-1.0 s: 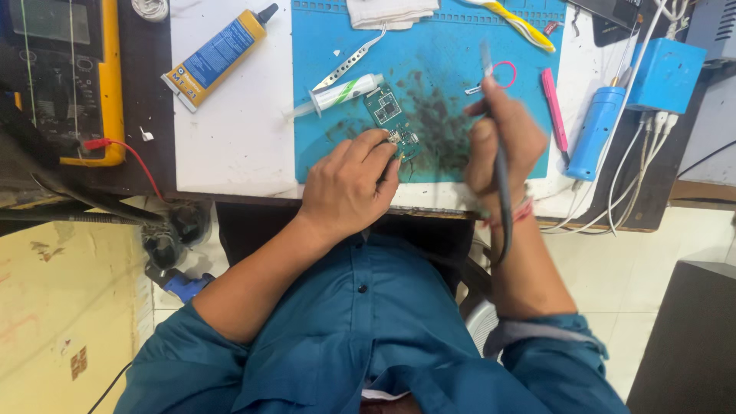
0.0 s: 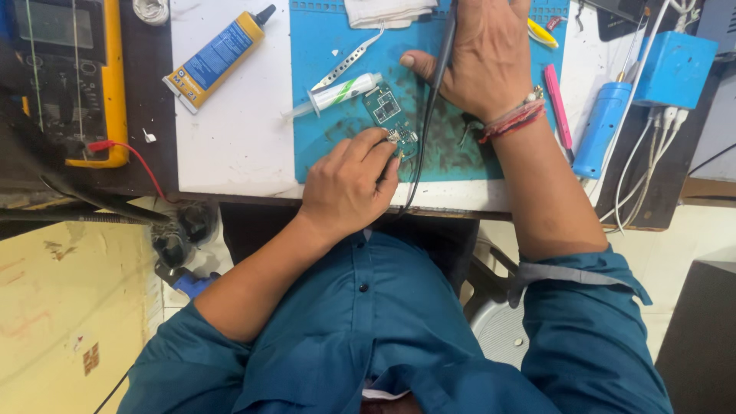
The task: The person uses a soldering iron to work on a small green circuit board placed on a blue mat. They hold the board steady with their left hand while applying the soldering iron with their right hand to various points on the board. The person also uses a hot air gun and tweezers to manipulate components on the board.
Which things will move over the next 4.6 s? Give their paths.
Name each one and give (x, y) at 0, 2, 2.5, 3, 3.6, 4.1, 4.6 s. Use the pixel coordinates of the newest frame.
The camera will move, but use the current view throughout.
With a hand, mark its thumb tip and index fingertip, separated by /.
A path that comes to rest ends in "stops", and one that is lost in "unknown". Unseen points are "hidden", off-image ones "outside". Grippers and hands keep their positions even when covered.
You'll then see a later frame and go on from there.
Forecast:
soldering iron with dark handle: (447, 40) hidden hidden hidden (457, 168) (439, 189) (437, 198)

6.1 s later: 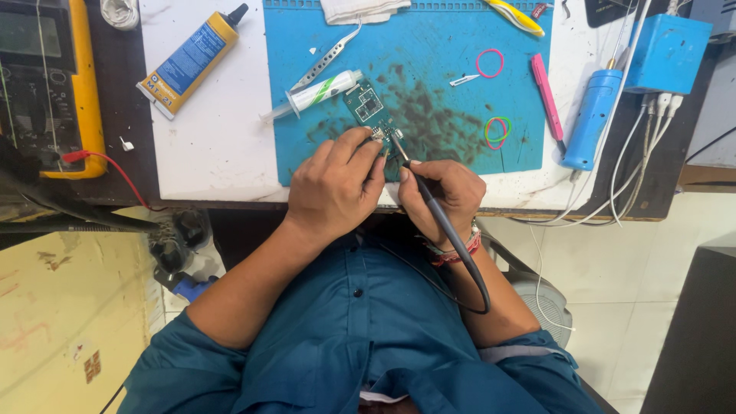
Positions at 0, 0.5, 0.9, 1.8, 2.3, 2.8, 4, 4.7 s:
soldering iron with dark handle: (424, 190) (424, 189) (425, 191) (428, 190) (426, 189) (425, 190) (425, 187) (444, 192)
left hand: (381, 161)/(378, 143) (382, 162)/(378, 144) (382, 163)/(378, 144) (380, 162)/(378, 144) (380, 162)/(378, 145) (380, 163)/(378, 144) (380, 162)/(377, 143) (379, 164)/(370, 126)
right hand: (406, 169)/(416, 166) (407, 167)/(417, 165) (406, 168)/(417, 166) (411, 165)/(421, 165) (407, 164)/(419, 162) (407, 164)/(419, 162) (408, 163)/(419, 161) (424, 181)/(428, 147)

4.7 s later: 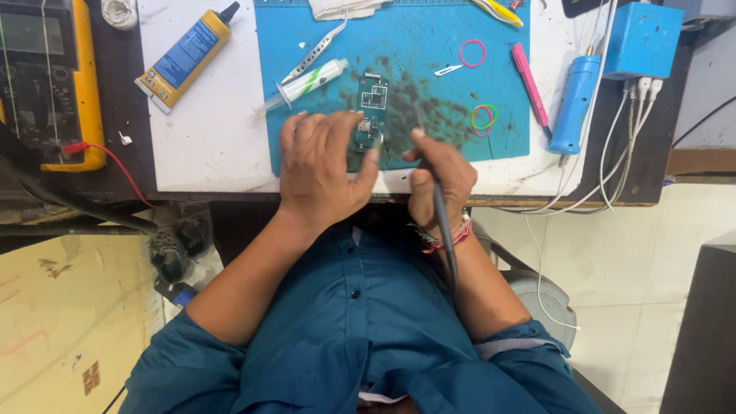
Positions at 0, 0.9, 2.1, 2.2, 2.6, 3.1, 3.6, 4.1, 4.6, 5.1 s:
soldering iron with dark handle: (431, 175) (412, 186) stops
left hand: (368, 152)/(357, 113) (363, 156)/(355, 137) stops
right hand: (411, 164)/(415, 132) (393, 165)/(404, 164) (392, 165)/(402, 163) (394, 164)/(403, 163) (392, 164)/(403, 162) (391, 164)/(400, 162) (391, 166)/(401, 164) stops

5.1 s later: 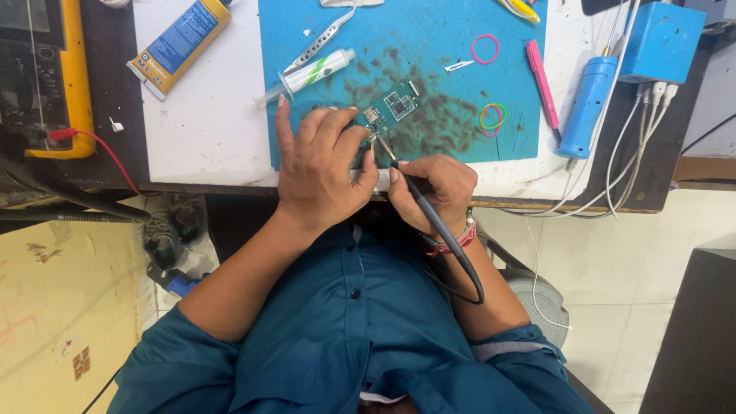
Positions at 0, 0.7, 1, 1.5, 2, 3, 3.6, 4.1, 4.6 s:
soldering iron with dark handle: (413, 189) (408, 189) (408, 189) (408, 189) (408, 191) (407, 192) (413, 187) (422, 156) (411, 185)
small green circuit board: (386, 110) (382, 111) (383, 111) (383, 111) (383, 111) (383, 113) (386, 117) (360, 103) (359, 110)
left hand: (370, 154)/(362, 134) (360, 162)/(356, 145) (360, 159)/(355, 148) (361, 160)/(357, 148) (362, 160)/(357, 148) (360, 161)/(357, 148) (361, 163)/(354, 141) (367, 171)/(363, 155) (372, 174)/(367, 145)
right hand: (396, 171)/(406, 168) (390, 173)/(402, 170) (390, 174)/(402, 170) (390, 174)/(402, 171) (391, 174)/(401, 171) (391, 176)/(401, 174) (393, 161)/(397, 143) (396, 150)/(412, 113) (397, 170)/(409, 162)

